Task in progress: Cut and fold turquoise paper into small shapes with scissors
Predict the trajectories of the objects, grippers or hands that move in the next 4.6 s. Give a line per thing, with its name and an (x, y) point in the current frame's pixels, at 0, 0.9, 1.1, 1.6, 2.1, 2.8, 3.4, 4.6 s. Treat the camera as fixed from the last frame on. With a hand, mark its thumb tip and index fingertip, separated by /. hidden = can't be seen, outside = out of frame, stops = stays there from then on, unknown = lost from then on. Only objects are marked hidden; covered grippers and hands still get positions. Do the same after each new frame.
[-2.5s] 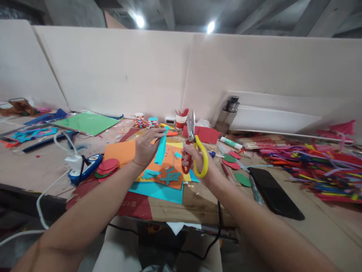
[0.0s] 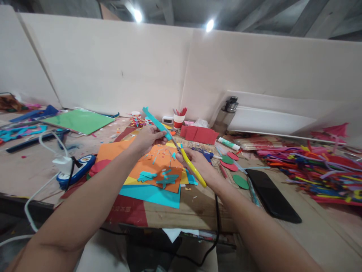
long turquoise paper strip: (157, 123) (156, 123) (157, 123) (157, 124) (158, 124) (160, 126) (164, 130) (168, 136)
left hand: (169, 132)/(165, 134) (169, 132)/(166, 135) (169, 132)/(166, 134) (168, 133)/(165, 134) (169, 131)/(165, 133) (165, 129)/(162, 132) (169, 134)/(166, 136) (166, 127)/(158, 128)

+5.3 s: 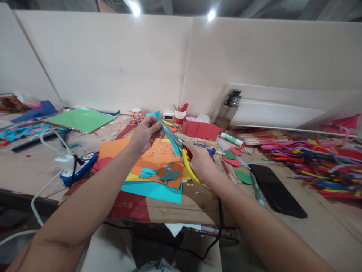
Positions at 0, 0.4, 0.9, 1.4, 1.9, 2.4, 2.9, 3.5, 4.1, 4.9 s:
yellow and red handled scissors: (184, 153) (184, 153) (183, 152) (185, 152) (184, 153) (185, 154) (185, 153) (186, 160) (185, 167) (185, 167)
long turquoise paper strip: (169, 134) (170, 135) (171, 138) (173, 140) (173, 144) (173, 146) (173, 148) (165, 139) (154, 131) (151, 133)
left hand: (165, 121)/(157, 124) (165, 121)/(157, 125) (168, 123)/(159, 127) (171, 127)/(163, 129) (170, 124)/(165, 127) (172, 126)/(166, 128) (173, 127)/(167, 129) (159, 123)/(156, 125) (149, 119)/(149, 122) (148, 123)/(146, 122)
right hand: (182, 156)/(179, 151) (183, 156)/(179, 149) (183, 155)/(177, 148) (183, 155)/(178, 150) (180, 157)/(178, 153) (178, 157)/(176, 150) (181, 154)/(179, 154) (188, 158)/(186, 151) (150, 171)/(151, 168) (153, 170)/(152, 168)

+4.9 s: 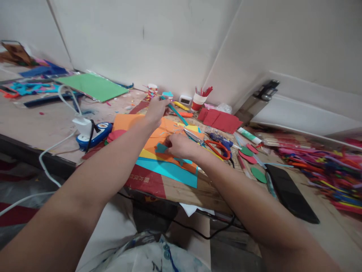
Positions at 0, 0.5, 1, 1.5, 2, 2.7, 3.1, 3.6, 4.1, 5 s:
long turquoise paper strip: (176, 112) (173, 117) (174, 138) hidden hidden hidden hidden hidden hidden hidden
bunch of small turquoise paper pieces: (162, 148) (175, 133) (192, 139) (197, 135) (204, 127) (201, 121) stops
left hand: (171, 101)/(169, 99) (166, 108)/(167, 108) (190, 119)/(191, 122) (204, 135)/(198, 141) (206, 131)/(206, 134) (205, 124)/(206, 125) (208, 125)/(205, 124) (203, 124)/(203, 125) stops
right hand: (168, 151)/(167, 150) (179, 140)/(181, 138) (199, 141)/(197, 139) (203, 136)/(199, 131) (204, 125)/(205, 128) (205, 123)/(205, 123) (206, 123)/(204, 121) (208, 122)/(206, 123) (207, 122)/(204, 121) (208, 122)/(205, 119)

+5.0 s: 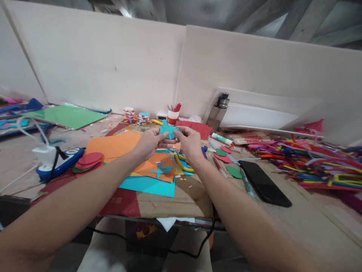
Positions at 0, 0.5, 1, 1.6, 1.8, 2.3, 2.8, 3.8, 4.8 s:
right hand: (174, 130)/(173, 128) (174, 130)/(173, 127) (175, 130)/(172, 128) (175, 131)/(173, 130) (175, 130)/(174, 130) (175, 130)/(175, 130) (175, 130)/(174, 126) (175, 130)/(175, 131) (172, 133)/(175, 136)

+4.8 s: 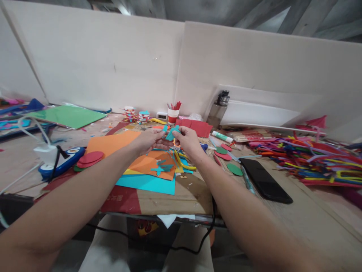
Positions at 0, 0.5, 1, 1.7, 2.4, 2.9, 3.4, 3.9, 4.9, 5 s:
bunch of small turquoise paper pieces: (171, 133) (172, 133) (172, 134) (167, 130) (166, 131) (163, 129) (169, 133) stops
left hand: (169, 131)/(171, 136) (170, 142)/(170, 145) (175, 140)/(174, 142) (171, 132)/(171, 132) (170, 131)/(169, 131) (169, 131)/(165, 131) (170, 134)/(171, 133) stops
right hand: (171, 131)/(175, 134) (170, 136)/(171, 134) (171, 135)/(168, 131) (171, 130)/(174, 132) (173, 129)/(175, 131) (170, 130)/(172, 129) (173, 132)/(173, 133) (171, 131)/(172, 132) (174, 131)/(174, 133) (174, 131)/(174, 134)

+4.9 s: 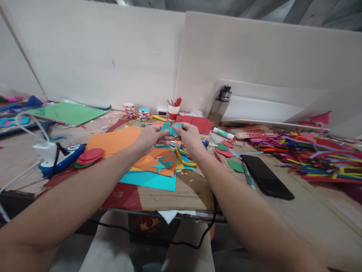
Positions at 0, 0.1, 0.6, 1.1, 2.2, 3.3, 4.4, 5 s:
bunch of small turquoise paper pieces: (170, 129) (171, 129) (171, 129) (171, 132) (166, 135) (143, 150) (137, 157) (137, 157)
left hand: (172, 130)/(172, 130) (172, 130)/(173, 131) (169, 129)/(171, 131) (172, 132)/(173, 136) (161, 141)/(166, 136) (143, 151)/(144, 151) (136, 158)/(135, 156) (151, 145)/(147, 149)
right hand: (174, 127)/(174, 130) (174, 127)/(174, 131) (174, 127)/(174, 130) (172, 129)/(171, 130) (163, 132)/(163, 132) (153, 148)/(152, 142) (166, 157)/(167, 159) (167, 155)/(167, 158)

